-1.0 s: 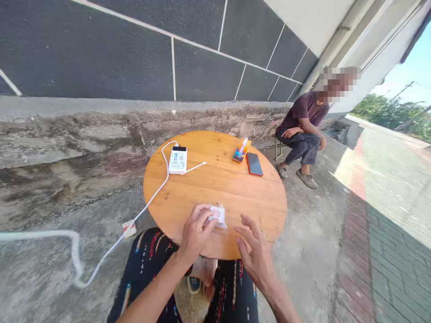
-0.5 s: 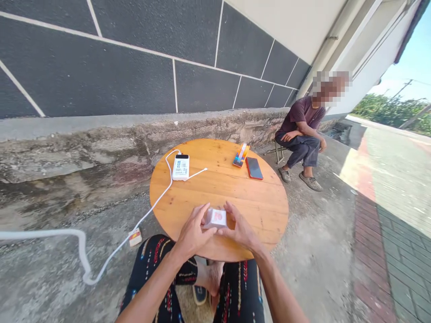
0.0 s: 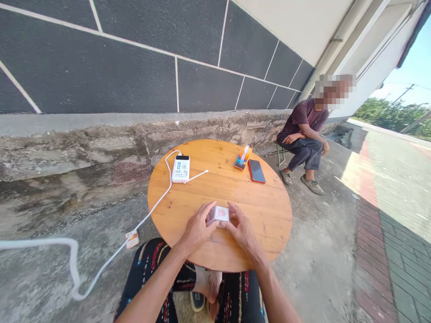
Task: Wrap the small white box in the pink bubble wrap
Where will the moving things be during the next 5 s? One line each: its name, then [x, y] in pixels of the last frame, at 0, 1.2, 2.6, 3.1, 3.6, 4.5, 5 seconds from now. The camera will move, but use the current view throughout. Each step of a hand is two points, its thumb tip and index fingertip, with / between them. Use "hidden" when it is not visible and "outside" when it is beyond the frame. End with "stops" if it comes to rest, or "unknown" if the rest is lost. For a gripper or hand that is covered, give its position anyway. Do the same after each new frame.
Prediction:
pink bubble wrap sheet: [219, 215] [216, 213] [221, 214] [217, 214] [220, 210] [224, 204] [223, 207]
left hand: [214, 222]/[216, 203] [204, 220]/[207, 203] [214, 216]/[214, 210] [212, 218]/[213, 210] [209, 224]/[212, 205] [212, 231]/[218, 210] [216, 226]/[218, 213]
right hand: [223, 222]/[228, 204] [220, 223]/[230, 204] [228, 213]/[225, 210] [225, 205]/[221, 209] [228, 194]/[227, 197] [238, 173]/[237, 175] [232, 209]/[230, 201]

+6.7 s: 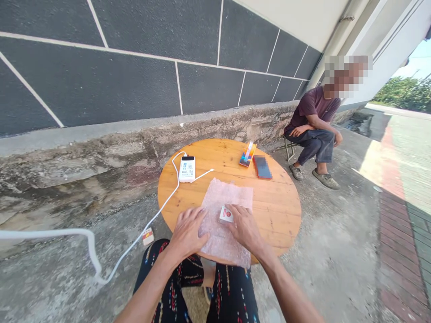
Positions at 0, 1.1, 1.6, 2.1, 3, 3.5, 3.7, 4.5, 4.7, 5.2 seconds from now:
small white box with red logo: [227, 214] [275, 212] stops
pink bubble wrap sheet: [224, 221] [228, 211] [230, 208] [227, 207] [224, 210] [225, 211] [226, 209] stops
left hand: [206, 233]/[209, 212] [211, 225]/[211, 206] [218, 222]/[218, 203] [217, 213]/[219, 198] [223, 210]/[227, 200] [218, 201]/[224, 191] [222, 199]/[226, 189] [214, 222]/[219, 208] [213, 228]/[217, 216] [225, 225]/[230, 212]
right hand: [230, 223]/[226, 206] [244, 224]/[241, 214] [244, 204]/[244, 198] [247, 217]/[243, 206] [231, 210]/[227, 202] [237, 200]/[231, 192] [233, 194]/[230, 187] [235, 227]/[232, 216] [243, 237]/[238, 227] [234, 202]/[222, 197]

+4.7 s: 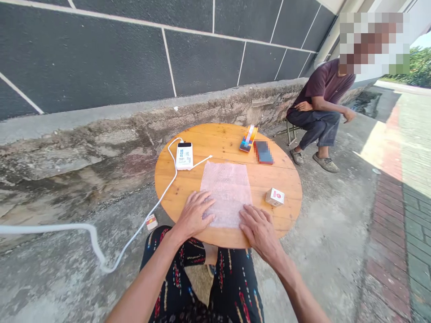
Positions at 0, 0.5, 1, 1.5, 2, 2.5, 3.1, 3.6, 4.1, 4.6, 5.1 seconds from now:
small white box with red logo: [275, 197] [275, 197] [275, 197] [274, 197] [226, 195] [225, 194] [227, 196] stops
pink bubble wrap sheet: [226, 194] [225, 194] [226, 197] [224, 198] [224, 198] [224, 198] [225, 197] [224, 197] [225, 196] [226, 192] [226, 185]
left hand: [213, 216]/[217, 203] [225, 213]/[230, 199] [216, 233]/[223, 224] [226, 238]/[232, 234] [226, 240]/[231, 232] [225, 242]/[231, 232] [205, 231]/[211, 218] [222, 232]/[226, 217] [220, 229]/[226, 220] [221, 212]/[226, 213] [224, 194]/[227, 194]
right hand: [243, 224]/[238, 213] [234, 189]/[222, 184] [237, 184]/[229, 179] [271, 200]/[271, 187] [227, 202]/[221, 188] [227, 201]/[221, 186] [242, 238]/[237, 232] [245, 224]/[242, 229] [243, 225]/[241, 229] [239, 192]/[235, 187] [236, 191]/[227, 190]

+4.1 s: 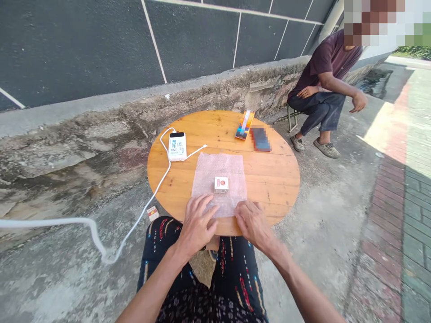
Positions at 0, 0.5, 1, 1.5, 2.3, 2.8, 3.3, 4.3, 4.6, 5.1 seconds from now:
small white box with red logo: [222, 185] [222, 185] [222, 182] [221, 184] [223, 182] [224, 188] [224, 193] [221, 192] stops
pink bubble wrap sheet: [220, 185] [221, 180] [221, 174] [221, 183] [222, 175] [222, 179] [224, 183] [220, 181] [220, 180] [224, 178]
left hand: [214, 218]/[220, 208] [214, 201]/[220, 202] [217, 182]/[220, 183] [215, 203]/[219, 204] [220, 179]/[222, 180] [221, 183]/[224, 187] [221, 188]/[221, 189] [195, 195]/[190, 192] [205, 194]/[202, 194] [212, 192]/[212, 194]
right hand: [237, 212]/[236, 216] [232, 181]/[228, 175] [230, 180]/[220, 179] [227, 189]/[218, 176] [240, 189]/[241, 174] [245, 192]/[246, 180] [254, 198]/[254, 186] [229, 197]/[221, 195] stops

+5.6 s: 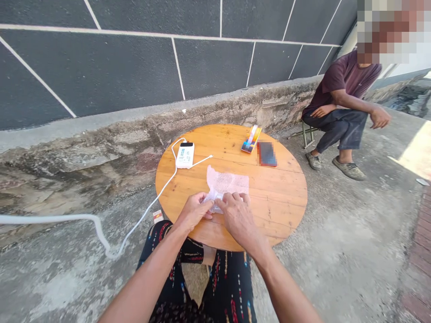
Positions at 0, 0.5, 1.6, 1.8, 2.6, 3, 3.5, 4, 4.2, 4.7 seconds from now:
left hand: [216, 202]/[214, 202] [217, 202]/[217, 203] [215, 206]/[222, 212] [214, 206]/[221, 212] [214, 207]/[219, 214] [214, 207]/[221, 213] [217, 208]/[226, 210] [215, 207]/[224, 206] [214, 206]/[221, 207] [215, 208]/[221, 212]
right hand: [225, 207]/[219, 205] [227, 207]/[222, 199] [257, 217]/[258, 214] [244, 211]/[247, 207] [236, 204]/[239, 200] [234, 200]/[237, 192] [235, 198]/[239, 189] [230, 200]/[233, 185] [228, 201]/[232, 186] [227, 207]/[226, 191]

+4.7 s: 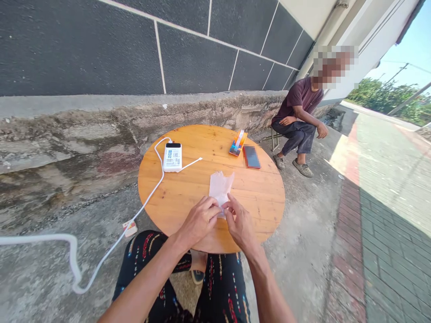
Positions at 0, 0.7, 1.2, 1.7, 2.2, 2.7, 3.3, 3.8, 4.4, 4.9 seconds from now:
left hand: [215, 213]/[222, 217] [218, 209]/[220, 212] [218, 209]/[223, 206] [218, 210]/[224, 206] [218, 211]/[224, 201] [219, 210]/[226, 207] [221, 210]/[226, 210] [221, 211]/[227, 210] [220, 210]/[228, 208] [219, 210]/[223, 208]
right hand: [228, 211]/[225, 195] [234, 204]/[228, 193] [234, 192]/[227, 191] [229, 195]/[225, 198] [222, 195]/[220, 198] [224, 185]/[221, 188] [224, 187]/[221, 189] [220, 186]/[214, 188] [227, 211]/[217, 199] [225, 213]/[218, 205]

